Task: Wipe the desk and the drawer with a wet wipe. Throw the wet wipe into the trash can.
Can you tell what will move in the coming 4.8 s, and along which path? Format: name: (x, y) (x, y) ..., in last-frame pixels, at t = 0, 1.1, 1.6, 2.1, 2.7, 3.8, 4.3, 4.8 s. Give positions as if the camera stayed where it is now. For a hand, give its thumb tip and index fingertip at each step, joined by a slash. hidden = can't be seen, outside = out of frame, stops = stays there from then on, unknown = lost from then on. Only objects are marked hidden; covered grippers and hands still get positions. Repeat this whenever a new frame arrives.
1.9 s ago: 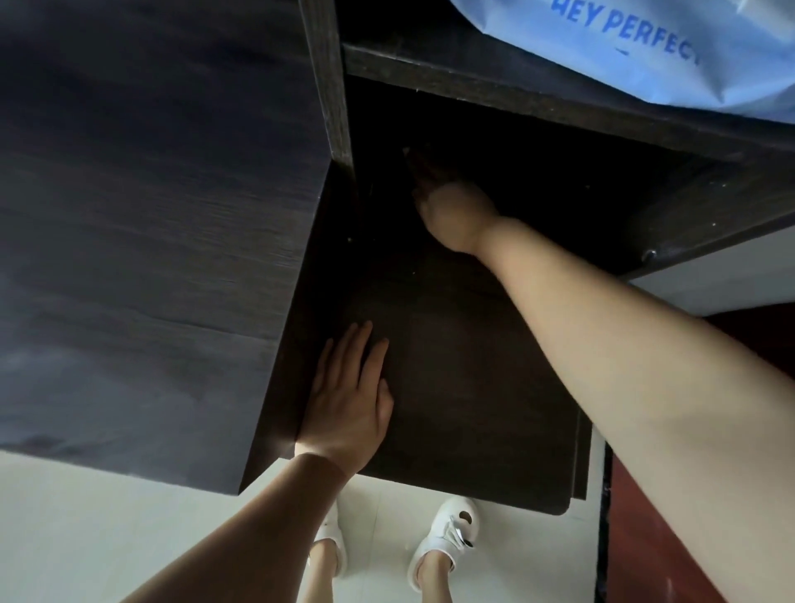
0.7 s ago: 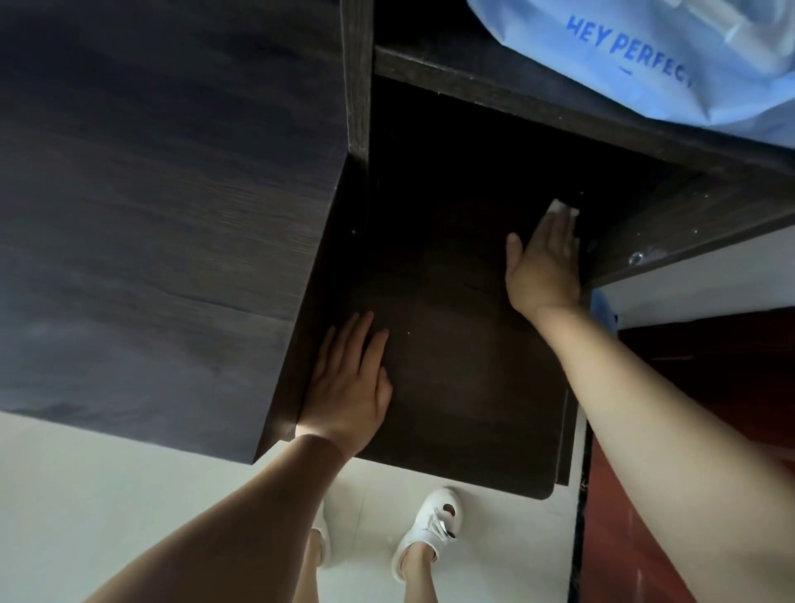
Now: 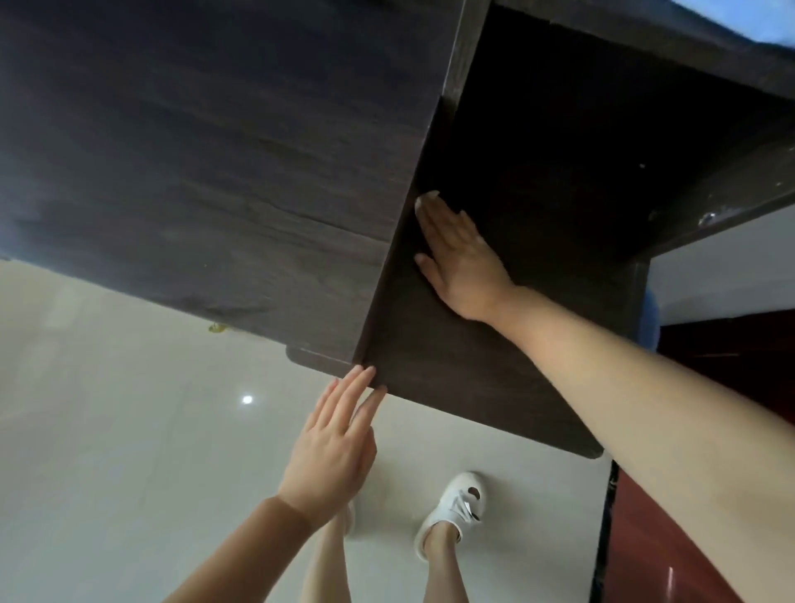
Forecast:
white wet wipe: (427, 198) (302, 342) (569, 383) (596, 333) (531, 248) (566, 374) outside outside
left hand: (367, 424)/(379, 387) (279, 390)/(296, 343) (345, 433)/(374, 395) (421, 359)/(417, 332) (392, 422)/(399, 377) (402, 419)/(418, 369) outside outside
right hand: (417, 255)/(421, 204) (312, 385)/(292, 361) (552, 442)/(560, 387) (562, 385)/(591, 339) (558, 306)/(533, 243) (579, 387)/(568, 373) outside unknown

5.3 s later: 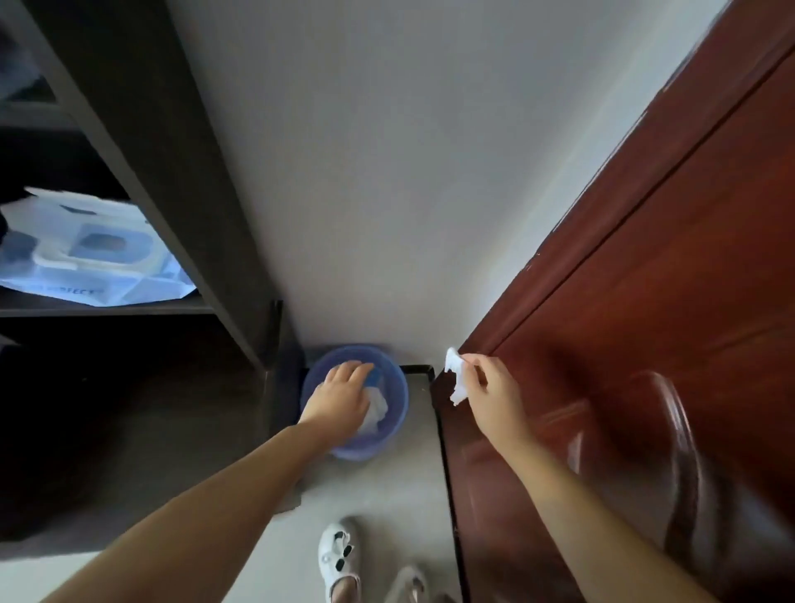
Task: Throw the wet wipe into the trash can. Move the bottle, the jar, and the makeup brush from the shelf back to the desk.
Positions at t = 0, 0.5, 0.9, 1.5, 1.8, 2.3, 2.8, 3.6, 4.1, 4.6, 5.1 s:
white wet wipe: (456, 375) (369, 401) (369, 409) (369, 409) (369, 409) hidden hidden hidden hidden hidden hidden
left hand: (359, 392)/(368, 362) (335, 463)/(334, 447) (333, 463)/(334, 450) (322, 421)/(302, 388) (151, 480)/(118, 433) outside outside outside outside outside outside
right hand: (467, 367)/(460, 373) (376, 394)/(367, 394) (379, 400)/(375, 395) (377, 378)/(372, 365) (269, 394)/(261, 375) outside outside outside outside outside outside

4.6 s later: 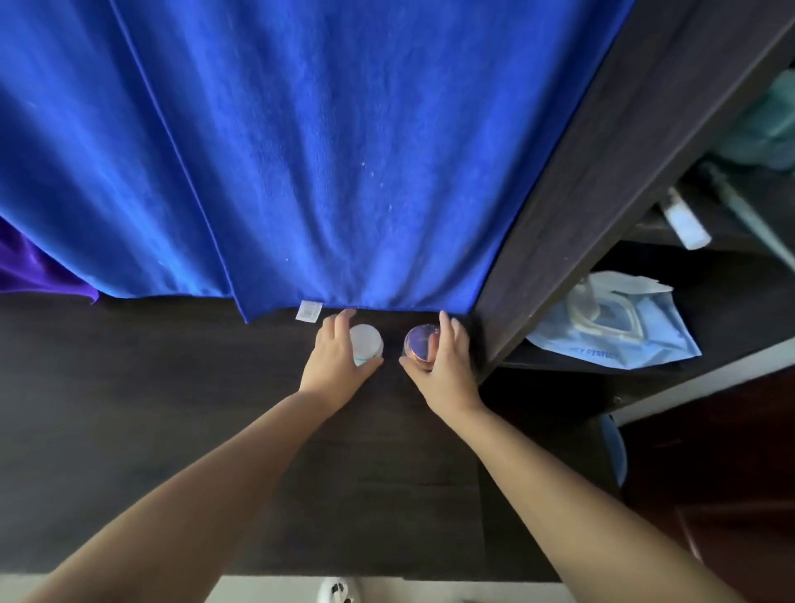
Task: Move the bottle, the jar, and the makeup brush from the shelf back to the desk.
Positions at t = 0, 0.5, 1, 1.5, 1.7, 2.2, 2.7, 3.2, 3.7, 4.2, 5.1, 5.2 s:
teal jar: (764, 134) (764, 134) (779, 115) outside outside (334, 375) (323, 375) (322, 378) (321, 381) stops
small square glass bottle: outside outside outside outside outside (398, 394) (387, 397) stops
white-handled makeup brush: (681, 216) (681, 216) (681, 216) (681, 216) (681, 216) (681, 216) (681, 216) (681, 216) (724, 112) (433, 332) (182, 363) (169, 357)
green-handled makeup brush: (743, 211) (743, 211) (743, 211) (743, 211) (743, 211) (743, 211) (743, 211) (743, 211) (718, 195) (571, 354) (248, 382) (246, 382)
left hand: (381, 353)/(352, 309) outside (794, 126)/(766, 57) outside outside (352, 397)/(327, 347) (354, 379)/(325, 323) outside (670, 174)/(658, 137) (430, 349)/(435, 354) (191, 365)/(173, 366) (191, 348)/(171, 350)
right hand: (400, 358)/(443, 310) outside outside outside outside (388, 406)/(399, 384) (395, 401)/(408, 361) outside (727, 161)/(738, 181) (573, 344)/(592, 351) (223, 353)/(252, 344) (214, 337)/(243, 325)

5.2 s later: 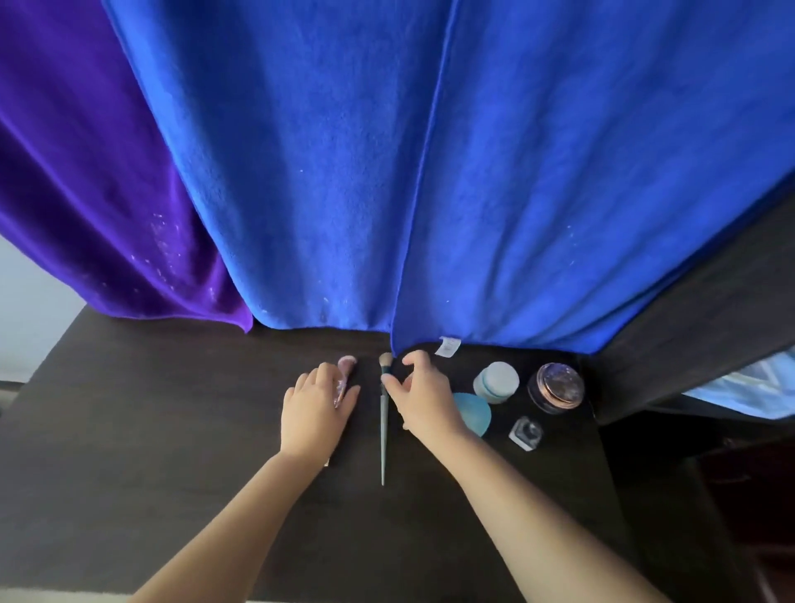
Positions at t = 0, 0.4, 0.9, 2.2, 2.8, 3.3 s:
white-handled makeup brush: (339, 390) (332, 426) stops
tall blue capped bottle: outside outside outside (658, 401) (215, 373) (209, 340)
blue pump bottle: outside outside outside outside (361, 355) (300, 351)
left hand: (354, 382)/(337, 383) outside outside (783, 534)/(727, 466) (229, 415)/(190, 379) (214, 359)/(192, 346)
right hand: (381, 373)/(401, 361) outside outside outside (328, 406)/(355, 371) (277, 380)/(297, 355)

